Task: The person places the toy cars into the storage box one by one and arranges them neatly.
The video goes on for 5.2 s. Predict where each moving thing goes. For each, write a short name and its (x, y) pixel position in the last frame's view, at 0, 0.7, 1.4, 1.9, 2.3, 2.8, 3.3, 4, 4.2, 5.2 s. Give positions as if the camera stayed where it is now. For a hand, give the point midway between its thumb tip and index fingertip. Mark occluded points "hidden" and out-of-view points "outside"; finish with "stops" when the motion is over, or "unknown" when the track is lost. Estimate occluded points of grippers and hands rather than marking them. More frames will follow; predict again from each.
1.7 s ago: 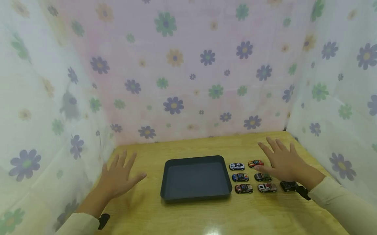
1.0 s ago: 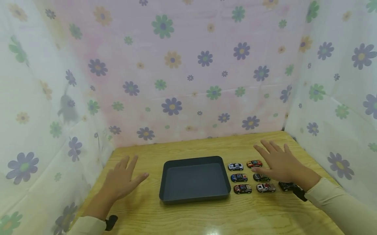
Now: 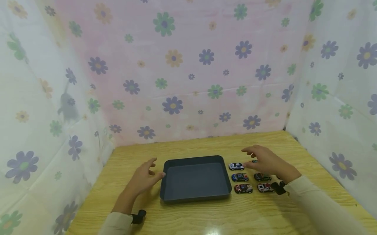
white and blue toy car: (236, 166) (236, 166) (236, 166) (236, 167) (236, 167) (236, 167) (235, 164) (226, 158) (220, 157) (201, 165)
left hand: (157, 164) (160, 168) (161, 170) stops
right hand: (239, 158) (236, 157) (232, 163) (233, 165) (233, 166) (235, 166) (233, 163) (224, 158) (219, 158) (199, 164)

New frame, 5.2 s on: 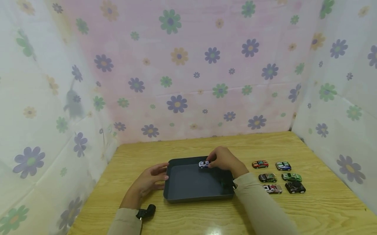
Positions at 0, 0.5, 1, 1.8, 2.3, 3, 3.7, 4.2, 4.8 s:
white and blue toy car: (205, 164) (197, 167) (190, 167) (180, 169) stops
right hand: (203, 164) (195, 167) (187, 167) (178, 169) (178, 169) (180, 167) (199, 159) (216, 160) (237, 162)

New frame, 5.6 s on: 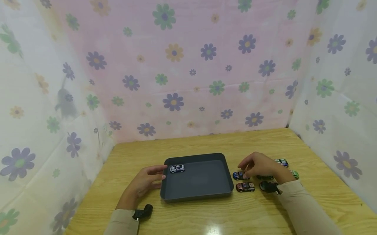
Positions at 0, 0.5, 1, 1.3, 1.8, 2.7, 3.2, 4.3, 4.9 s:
blue and black toy car: (241, 176) (240, 175) (241, 175) (240, 175) (240, 174) (235, 166) (226, 165) (202, 168) (193, 171)
right hand: (237, 172) (237, 174) (237, 174) (237, 174) (236, 173) (233, 165) (224, 165) (200, 168) (190, 170)

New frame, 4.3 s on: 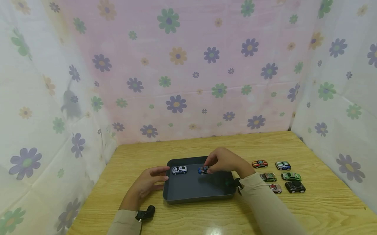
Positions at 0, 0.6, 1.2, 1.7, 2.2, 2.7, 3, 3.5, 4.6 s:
blue and black toy car: (204, 170) (196, 172) (188, 175) (181, 176) (180, 177) stops
right hand: (202, 169) (193, 172) (184, 174) (179, 175) (177, 176) (176, 178) (176, 178) (175, 178) (194, 167)

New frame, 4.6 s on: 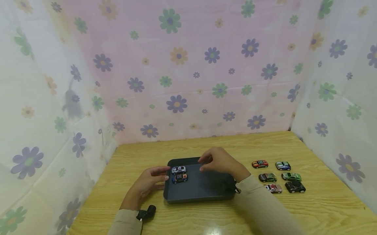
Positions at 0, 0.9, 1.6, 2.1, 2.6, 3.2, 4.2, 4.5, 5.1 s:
red and black toy car: (248, 189) (248, 189) (248, 189) (248, 189) (247, 189) (246, 188) (243, 181) (239, 180) (226, 179)
right hand: (195, 167) (229, 167) (243, 178) (244, 183) (244, 187) (243, 188) (241, 182) (236, 181) (223, 180)

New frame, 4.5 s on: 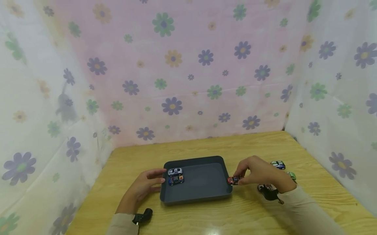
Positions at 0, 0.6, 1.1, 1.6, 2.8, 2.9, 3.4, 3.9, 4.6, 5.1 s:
red and black toy car: (234, 180) (221, 179) (211, 180) (201, 183) (185, 188) (185, 189) (180, 190) stops
right hand: (232, 181) (219, 181) (209, 181) (199, 183) (182, 188) (181, 188) (177, 190) (175, 190) (178, 185) (189, 179)

